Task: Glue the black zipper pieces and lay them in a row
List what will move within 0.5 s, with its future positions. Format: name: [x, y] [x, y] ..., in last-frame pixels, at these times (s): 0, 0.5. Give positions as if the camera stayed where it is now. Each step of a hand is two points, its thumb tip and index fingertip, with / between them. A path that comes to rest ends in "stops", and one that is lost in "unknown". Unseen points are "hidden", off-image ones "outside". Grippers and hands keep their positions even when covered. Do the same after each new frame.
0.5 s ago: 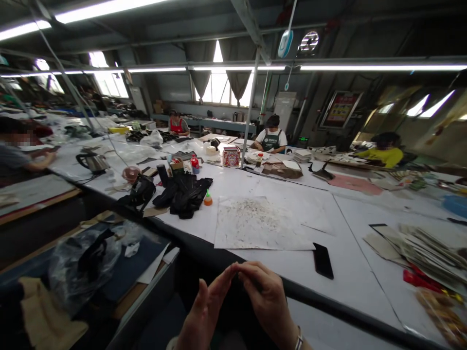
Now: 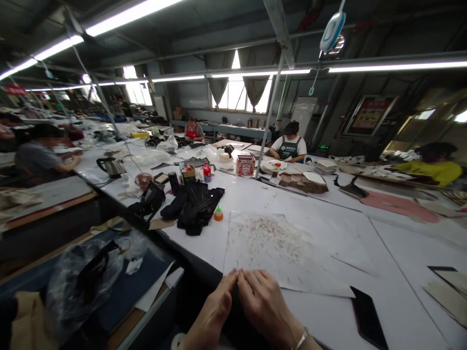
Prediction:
left hand: [227, 292]/[240, 273] [221, 220]/[229, 208]
right hand: [243, 283]/[237, 280] [229, 208]/[225, 213]

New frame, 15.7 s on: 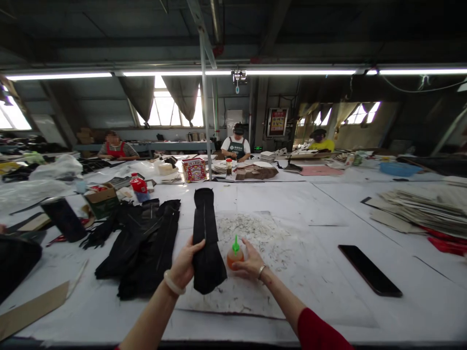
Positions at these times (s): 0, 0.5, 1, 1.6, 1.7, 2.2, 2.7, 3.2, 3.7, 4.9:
glue squeeze bottle with green nozzle: [235, 258] [281, 260] [292, 272] stops
black zipper piece: [207, 241] [227, 257] [235, 268] [238, 285] [237, 280] [236, 278] [236, 276] [240, 269] [236, 270] [230, 279]
left hand: [208, 242]/[206, 233] [229, 260]/[228, 248] [235, 271]/[243, 275] [238, 287]/[244, 289] [237, 286]/[246, 290] [234, 280]/[246, 289] [249, 304]/[246, 290] [248, 281]/[249, 277] [250, 286]/[246, 278] [239, 301]/[238, 274]
right hand: [235, 266]/[239, 242] [276, 264]/[281, 253] [256, 332]/[254, 293] outside/[260, 298] [265, 349]/[263, 293] [255, 324]/[243, 311] [251, 299]/[251, 302] [273, 310]/[281, 303] [261, 303]/[246, 288] [237, 299]/[240, 293]

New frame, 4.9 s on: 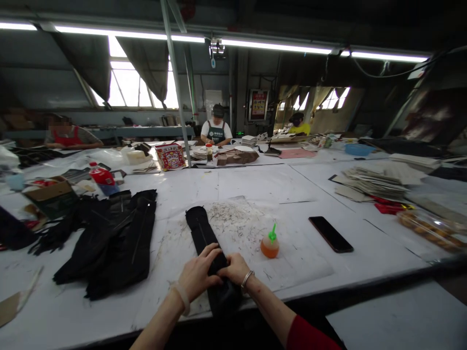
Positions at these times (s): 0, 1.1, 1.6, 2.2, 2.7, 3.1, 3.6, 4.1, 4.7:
glue squeeze bottle with green nozzle: [270, 246] [279, 243] [277, 239] [256, 239] [247, 232] [240, 228] [237, 225] stops
black zipper piece: [212, 260] [210, 259] [206, 271] [206, 272] [207, 272] stops
left hand: [220, 278]/[220, 254] [220, 271]/[219, 263] [211, 272]/[215, 264] [209, 275]/[217, 264] [209, 272]/[217, 266] [209, 273]/[214, 265] [209, 274]/[216, 266] [212, 272]/[216, 266] [213, 271]/[219, 266]
right hand: [219, 276]/[221, 271] [276, 248]/[274, 230] [284, 227]/[275, 228] [265, 228]/[255, 227] [249, 227]/[247, 221] [240, 227]/[242, 214] [234, 225]/[236, 211] stops

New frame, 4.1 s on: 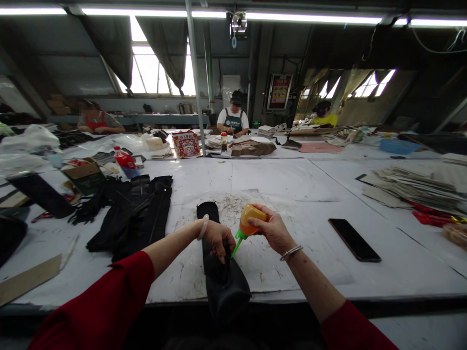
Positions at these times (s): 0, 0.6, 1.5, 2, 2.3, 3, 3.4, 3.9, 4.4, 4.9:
glue squeeze bottle with green nozzle: [251, 221] [252, 221] [267, 230] [277, 235] [287, 238] [309, 233] [319, 236] [323, 239] [317, 242] [345, 218]
black zipper piece: [220, 263] [221, 262] [221, 257] [222, 254] [226, 252] [234, 240] [237, 238] [238, 233] [241, 221] [249, 225]
left hand: [223, 264]/[227, 258] [224, 263]/[230, 259] [222, 259]/[228, 253] [222, 254]/[226, 247] [228, 248]/[229, 241] [240, 236]/[240, 231] [244, 232]/[242, 228] [246, 227]/[244, 223] [252, 211]/[246, 211] [257, 208]/[245, 211]
right hand: [248, 219]/[250, 205] [249, 219]/[249, 206] [268, 225]/[263, 215] [280, 229]/[273, 223] [292, 229]/[284, 226] [318, 226]/[309, 223] [328, 231]/[320, 226] [331, 234]/[323, 229] [334, 235]/[316, 230] [358, 214]/[347, 209]

